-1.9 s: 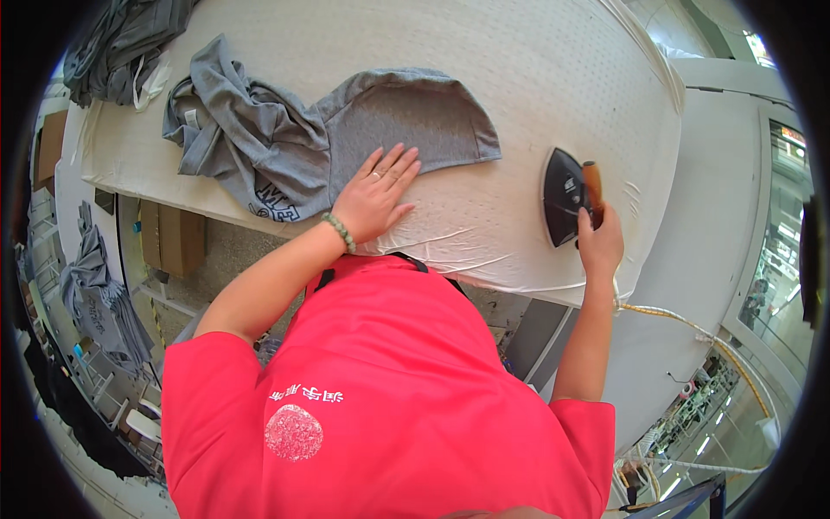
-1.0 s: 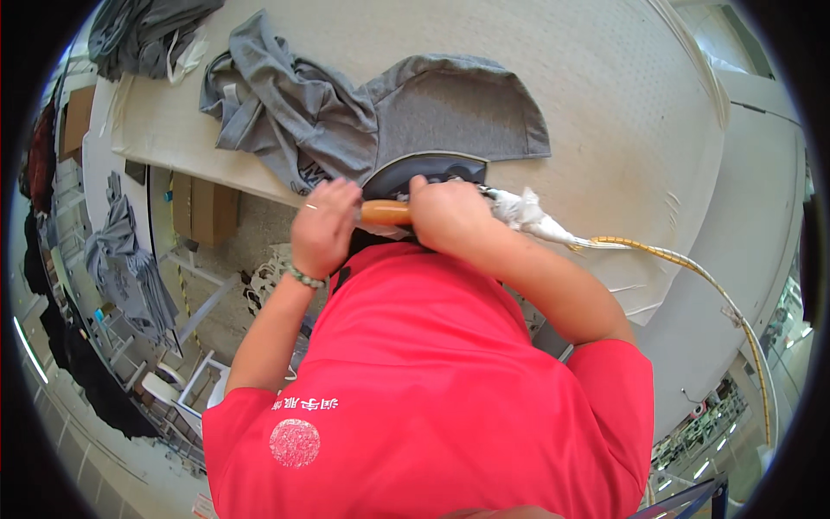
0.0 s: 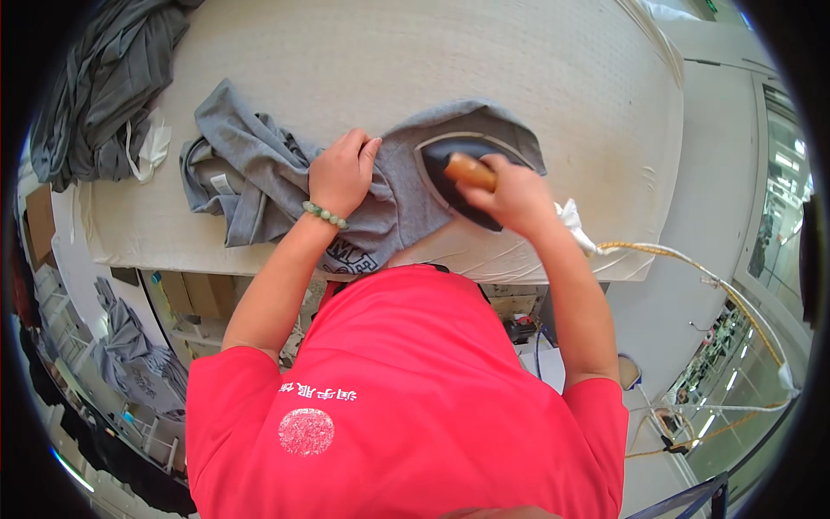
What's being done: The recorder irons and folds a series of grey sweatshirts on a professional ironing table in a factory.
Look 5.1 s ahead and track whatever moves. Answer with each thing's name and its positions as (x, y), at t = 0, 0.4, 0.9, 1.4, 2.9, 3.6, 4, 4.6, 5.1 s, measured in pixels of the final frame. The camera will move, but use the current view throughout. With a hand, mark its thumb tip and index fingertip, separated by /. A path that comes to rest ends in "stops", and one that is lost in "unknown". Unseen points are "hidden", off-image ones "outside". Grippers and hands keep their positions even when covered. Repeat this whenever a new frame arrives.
grey hooded sweatshirt: (318, 184) (313, 190) (337, 180) (323, 181) hidden (406, 239) outside (337, 126) (345, 128)
black steam iron with wooden handle: (469, 175) (468, 149) (570, 222) (568, 211) (607, 192) stops
left hand: (378, 140)/(366, 143) (378, 152)/(364, 150) (475, 182)/(483, 153) (395, 209)/(383, 203) unknown
right hand: (468, 174)/(493, 166) (470, 135)/(499, 142) (581, 218)/(589, 221) (577, 206)/(581, 211) (609, 151)/(627, 133) (513, 98)/(521, 90) (660, 109)/(654, 106) (559, 223)/(554, 221) (534, 233)/(531, 236)

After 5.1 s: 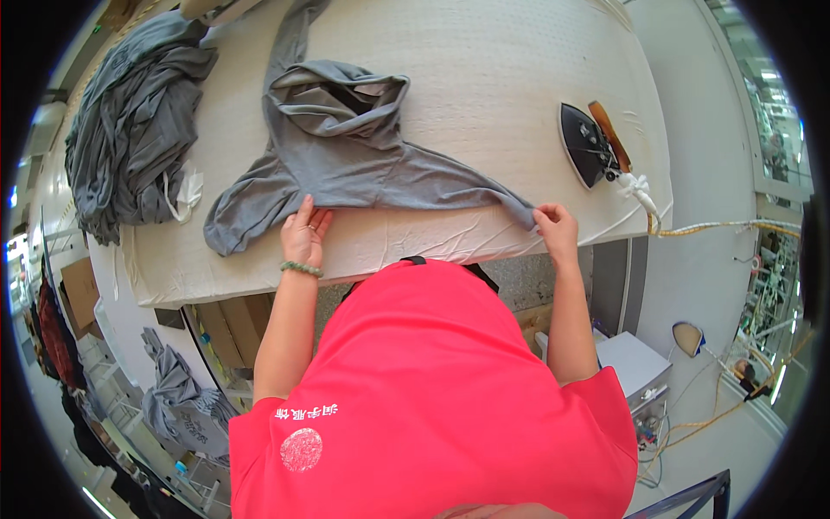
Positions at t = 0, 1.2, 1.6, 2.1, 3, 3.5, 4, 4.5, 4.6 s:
grey hooded sweatshirt: (344, 145) (354, 150) (363, 163) (352, 160) stops
left hand: (308, 196)/(311, 199) (309, 211)/(311, 216) (346, 234)/(336, 233) (436, 176)/(442, 152) (486, 190)/(491, 169) (489, 194)/(495, 176) (534, 190)/(546, 169) (548, 193)/(550, 162) (549, 194)/(551, 164)
right hand: (538, 203)/(538, 210) (570, 165)/(561, 157) (554, 186)/(554, 167) (497, 199)/(500, 164) (531, 198)/(538, 169) (530, 196)/(540, 175) (555, 212)/(557, 190) (591, 145)/(596, 138) (591, 154)/(594, 151)

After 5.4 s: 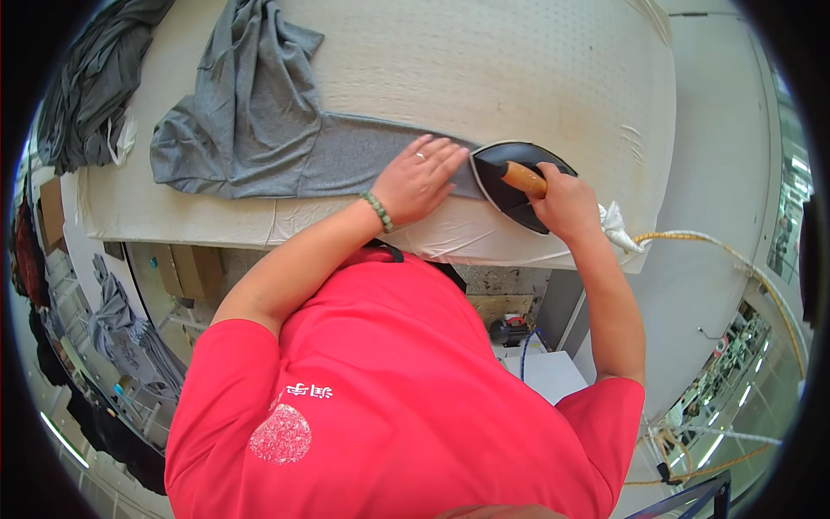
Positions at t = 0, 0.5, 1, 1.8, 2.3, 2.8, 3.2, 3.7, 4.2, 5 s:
grey hooded sweatshirt: (266, 123) (266, 123) (266, 123) (258, 121) (312, 203) (281, 157) (187, 195) (250, 146) (249, 158) (228, 159)
black steam iron with wooden handle: (521, 183) (410, 130) (348, 164) (569, 153) (580, 152) stops
left hand: (449, 186)/(463, 148) (352, 176)/(339, 143) (257, 209)/(251, 201) (164, 153)/(159, 117) (165, 227)/(163, 211) (104, 189)/(105, 168) unknown
right hand: (533, 187)/(540, 167) (415, 129)/(427, 116) (355, 185)/(362, 166) (577, 119)/(592, 104) (408, 132)/(411, 132) (544, 128)/(543, 119) (471, 177)/(465, 167) (494, 216)/(484, 208) (457, 160)/(468, 163) (472, 185)/(482, 158)

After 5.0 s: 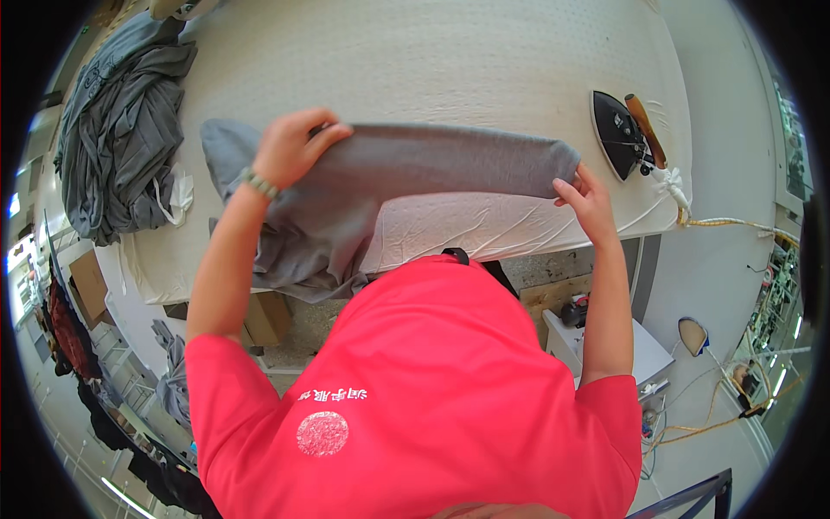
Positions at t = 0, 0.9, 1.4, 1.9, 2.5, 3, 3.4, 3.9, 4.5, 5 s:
grey hooded sweatshirt: (337, 195) (332, 169) (330, 176) (330, 176) (330, 176) (330, 176) (337, 185) (346, 179) (336, 183) (336, 183)
left hand: (338, 131)/(329, 125) (403, 193)/(414, 175) (405, 135)/(418, 109) (426, 202)/(442, 175) (434, 204)/(445, 175) (440, 195)/(449, 175) (469, 198)/(477, 177) (532, 206)/(537, 186) (542, 208)/(547, 183) (539, 210)/(546, 185)
right hand: (558, 182)/(557, 158) (553, 173)/(564, 159) (490, 156)/(504, 130) (472, 200)/(471, 172) (470, 201)/(469, 175) (472, 192)/(475, 177) (554, 183)/(557, 179) (551, 150)/(549, 142) (555, 161)/(540, 144) (601, 137)/(603, 108)

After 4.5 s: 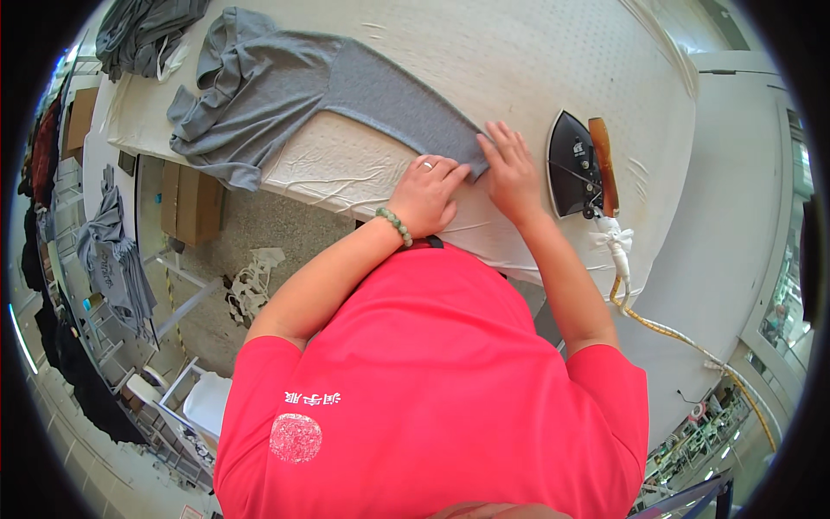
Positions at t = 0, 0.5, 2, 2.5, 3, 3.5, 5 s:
grey hooded sweatshirt: (279, 91) (279, 91) (279, 91) (279, 91) (294, 97) (260, 9) (362, 110)
black steam iron with wooden handle: (578, 165) hidden (384, 133) (368, 79) (571, 174) (566, 165) (566, 165)
left hand: (452, 199)/(468, 174) (450, 202)/(468, 178) (325, 129)/(333, 111) (251, 70)/(250, 56) (251, 69)/(242, 64) unknown
right hand: (492, 162)/(481, 135) (553, 155)/(566, 124) (386, 142)/(416, 134) (379, 91)/(402, 85) (584, 172)/(600, 174) (509, 101)/(517, 92) (497, 136)/(496, 130)

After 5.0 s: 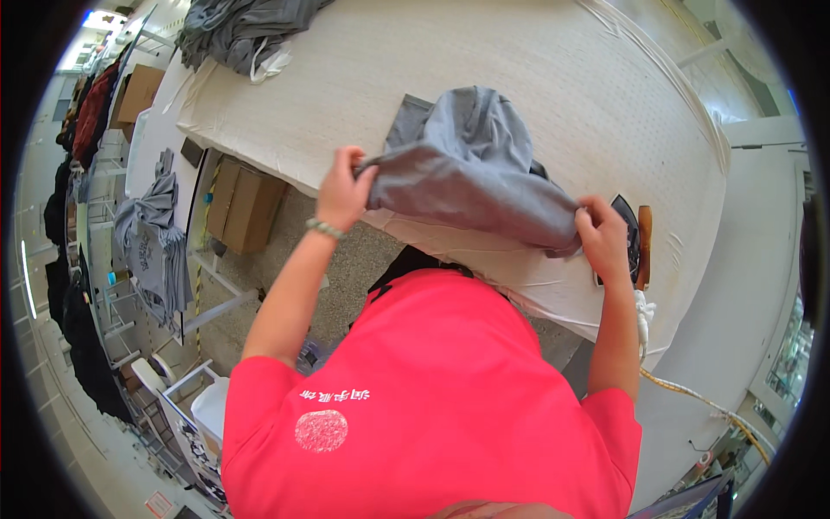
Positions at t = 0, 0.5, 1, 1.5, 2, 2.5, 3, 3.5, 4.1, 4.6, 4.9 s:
grey hooded sweatshirt: (469, 169) (471, 178) (469, 182) (428, 211) (420, 20) outside (437, 70) (534, 70) (650, 193) (508, 122) (488, 129)
left hand: (371, 171)/(362, 161) (397, 185)/(392, 175) (362, 218)/(353, 208) (329, 286)/(324, 280) (259, 26)/(264, 19) unknown
right hand: (580, 213)/(578, 206) (564, 244)/(566, 237) (592, 228)/(592, 222) (473, 163)/(473, 158) (640, 68)/(635, 62) (740, 169)/(729, 157) (634, 302)/(621, 295) (672, 355)/(655, 347) (700, 368)/(692, 355) (407, 184)/(415, 191) (365, 175)/(374, 174)

